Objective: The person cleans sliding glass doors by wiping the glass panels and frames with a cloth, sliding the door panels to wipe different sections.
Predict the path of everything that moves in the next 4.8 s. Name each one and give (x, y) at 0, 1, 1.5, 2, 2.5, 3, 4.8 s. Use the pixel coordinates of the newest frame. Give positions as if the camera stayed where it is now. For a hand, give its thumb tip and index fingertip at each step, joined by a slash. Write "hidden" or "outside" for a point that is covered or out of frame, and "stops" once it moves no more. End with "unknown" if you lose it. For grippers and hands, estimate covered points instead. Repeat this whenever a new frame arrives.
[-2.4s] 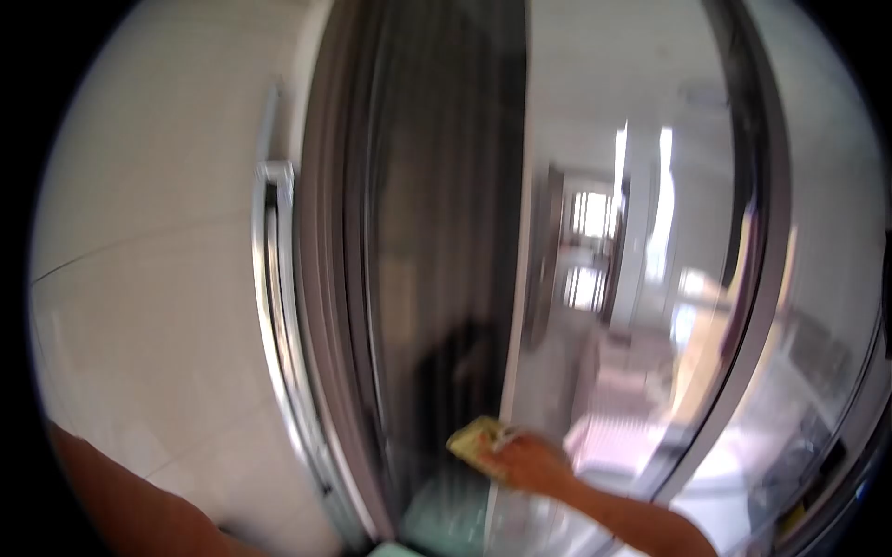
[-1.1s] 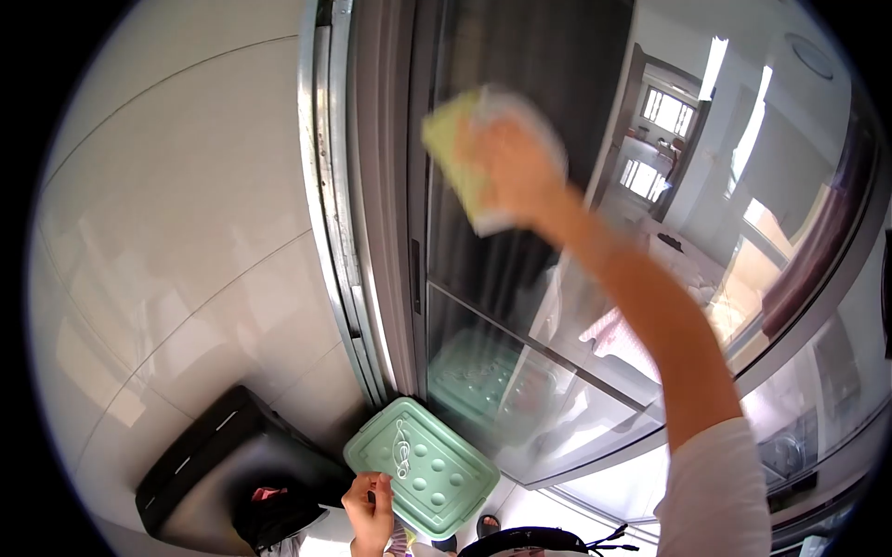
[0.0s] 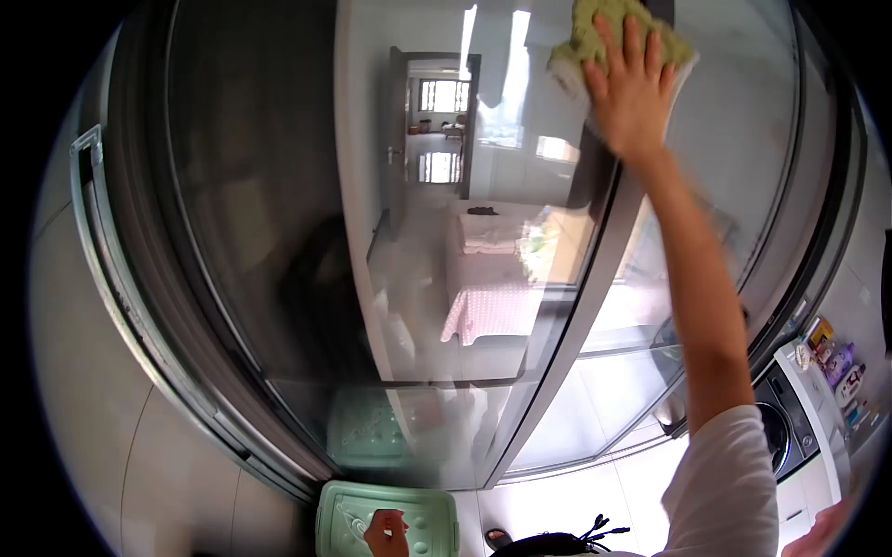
green and white cleaning cloth: (619, 58) (709, 152) (778, 186) (688, 100) (784, 179) (785, 126) (677, 257)
left hand: (393, 514)/(399, 517) (622, 358)/(618, 317) (607, 355)/(609, 310) (600, 355)/(602, 310) (601, 357)/(601, 313) (603, 350)/(598, 316) unknown
right hand: (587, 68)/(598, 25) (696, 162)/(711, 130) (768, 178)/(778, 171) (673, 114)/(681, 68) (776, 166)/(790, 161) (778, 107)/(790, 105) (682, 248)/(678, 236)

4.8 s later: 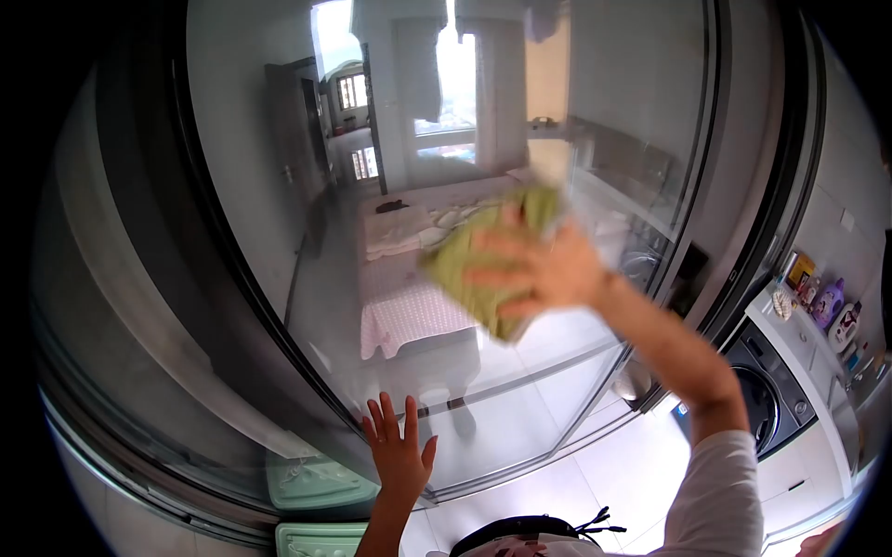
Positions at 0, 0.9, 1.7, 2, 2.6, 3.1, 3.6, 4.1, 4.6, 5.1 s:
green and white cleaning cloth: (491, 262) (631, 305) (662, 278) (601, 354) (511, 280) (403, 371) (342, 321) (569, 341) (535, 389) (562, 398)
right hand: (510, 238)/(472, 230) (624, 292)/(651, 282) (656, 276)/(682, 263) (621, 339)/(621, 350) (469, 317)/(467, 271) (417, 390)/(373, 387) (331, 362)/(290, 333) (539, 361)/(551, 332) (529, 383)/(552, 384) (593, 373)/(583, 367)

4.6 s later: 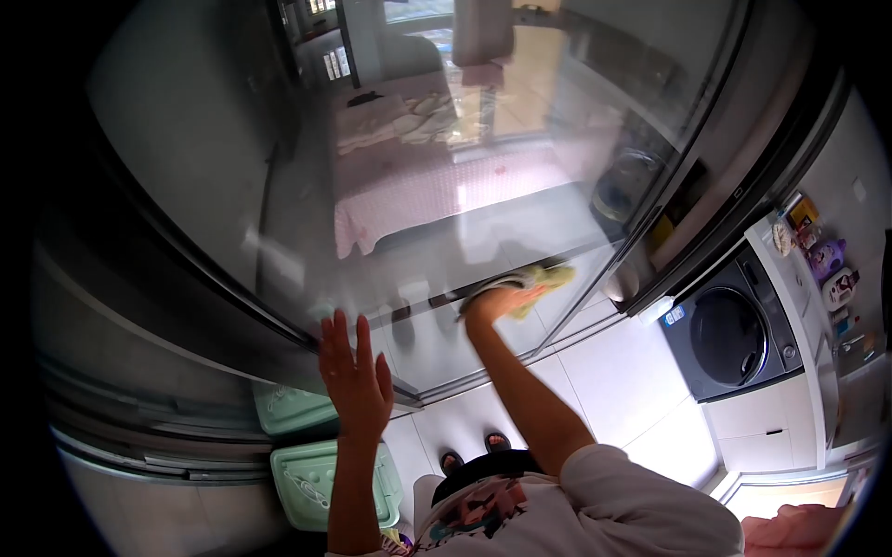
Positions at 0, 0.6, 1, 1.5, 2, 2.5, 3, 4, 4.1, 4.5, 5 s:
green and white cleaning cloth: (521, 288) (551, 299) (629, 165) (540, 303) (722, 104) (659, 217) (666, 197) hidden hidden (733, 77) outside
left hand: (382, 356)/(362, 318) (384, 320)/(357, 276) (386, 313)/(360, 275) (388, 315)/(363, 278) (386, 316)/(359, 277) stops
right hand: (514, 282)/(540, 284) (587, 273)/(575, 265) (609, 160)/(652, 142) (577, 269)/(570, 258) (715, 82)/(740, 80) (651, 198)/(651, 188) (657, 180)/(684, 180) unknown

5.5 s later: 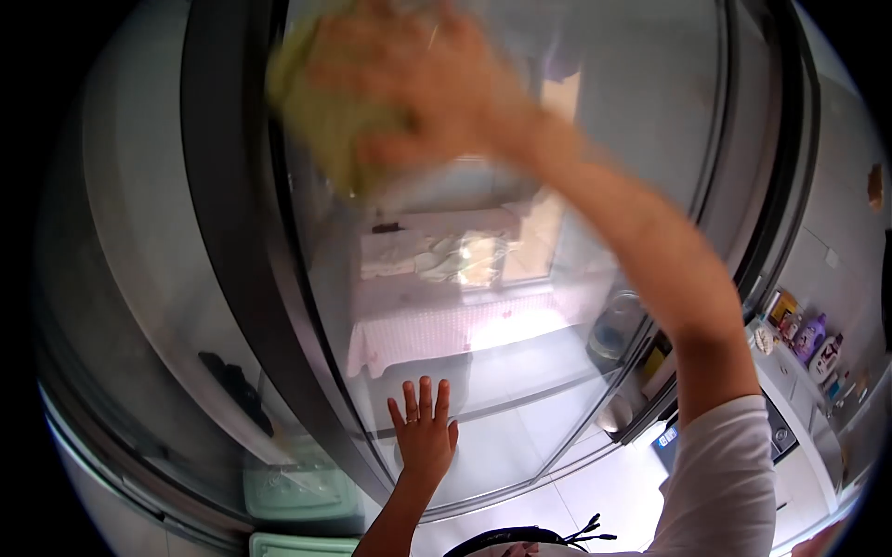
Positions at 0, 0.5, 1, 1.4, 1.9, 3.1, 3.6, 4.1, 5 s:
green and white cleaning cloth: (365, 97) (378, 265) (510, 262) (584, 181) (560, 389) (589, 402) (548, 354) (487, 374) (578, 336)
left hand: (453, 425)/(442, 383) (465, 449)/(461, 424) (453, 504)/(448, 495) (470, 497)/(467, 488) (464, 514)/(463, 504) (466, 515)/(463, 506) (446, 505)/(447, 495) (486, 414)/(469, 382) (580, 319)/(568, 317)
right hand: (372, 159)/(321, 98) (372, 335)/(329, 286) (504, 314)/(481, 269) (541, 178)/(587, 128) (541, 389)/(571, 375) (596, 388)/(601, 391) (530, 350)/(565, 347) (463, 410)/(467, 372) (663, 351)/(664, 327)

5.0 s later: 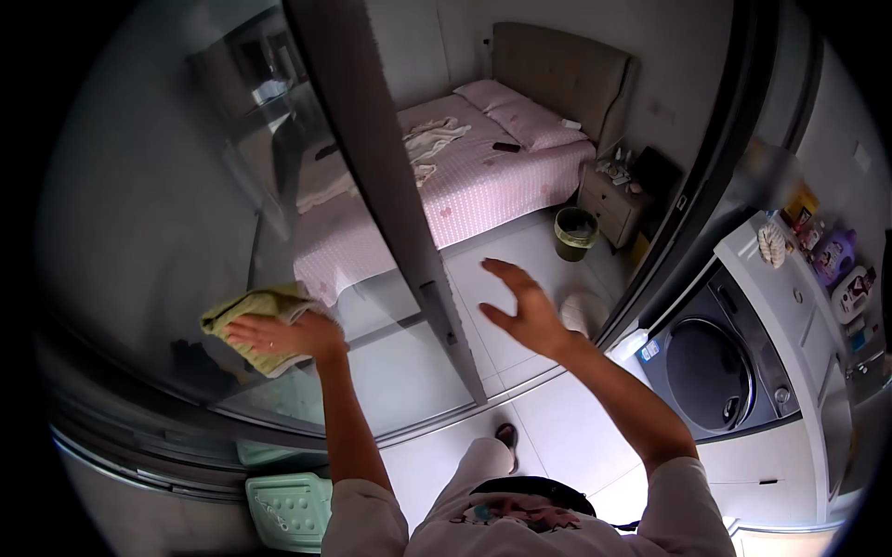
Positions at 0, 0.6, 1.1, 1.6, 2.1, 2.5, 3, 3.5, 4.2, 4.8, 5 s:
green and white cleaning cloth: (265, 329) (278, 347) (316, 287) (396, 186) (425, 287) (466, 271) (286, 243) (231, 260) (152, 332) (163, 277) (257, 222)
left hand: (279, 299)/(231, 317) (287, 328)/(286, 323) (398, 353)/(401, 345) (378, 169)/(356, 190) (412, 285)/(420, 313) (459, 264)/(465, 303) (276, 220)/(258, 242) (254, 195)/(229, 189) (457, 223)/(450, 286) (503, 198)/(533, 258) (474, 176)/(489, 236)
right hand: (484, 309)/(486, 265) (427, 305)/(417, 281) (458, 278)/(410, 275) (432, 233)/(406, 234) (375, 278)/(354, 289) (381, 275)/(374, 287) (286, 243)/(308, 273) (247, 246)/(236, 270) (169, 339)/(128, 337) (227, 249)/(165, 252) (318, 204)/(290, 164)

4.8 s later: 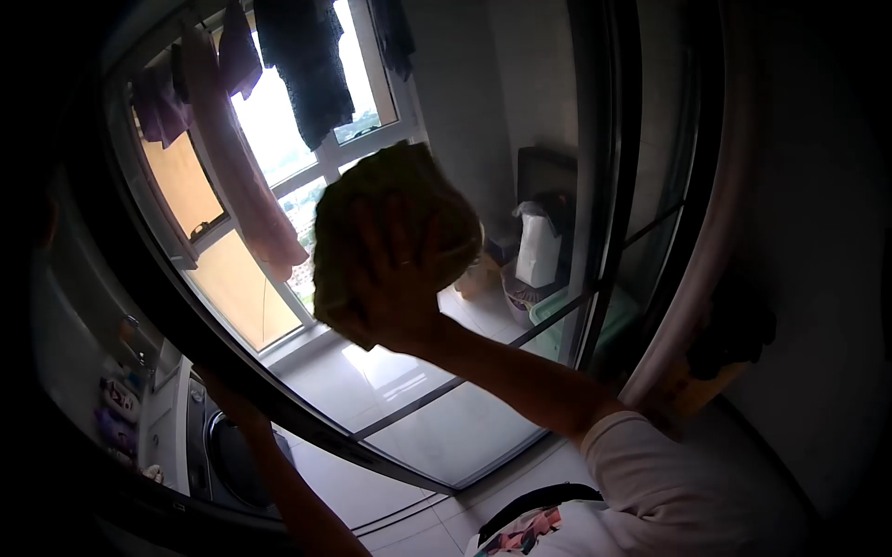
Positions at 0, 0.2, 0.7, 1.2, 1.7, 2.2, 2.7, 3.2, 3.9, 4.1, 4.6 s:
green and white cleaning cloth: (390, 240) (280, 316) (598, 103) (214, 163) outside outside hidden hidden hidden hidden hidden
left hand: (199, 370)/(208, 344) (197, 374)/(210, 345) (197, 372)/(218, 353) (146, 319)/(179, 305) (144, 325)/(179, 317) (149, 321)/(183, 303) (160, 325)/(182, 306) (162, 327)/(185, 314) (180, 357)/(193, 348) (173, 355)/(186, 345) (155, 337)/(180, 326)
right hand: (332, 308)/(341, 237) (270, 377)/(235, 338) (551, 101)/(586, 63) (174, 250)/(159, 162) outside outside unknown

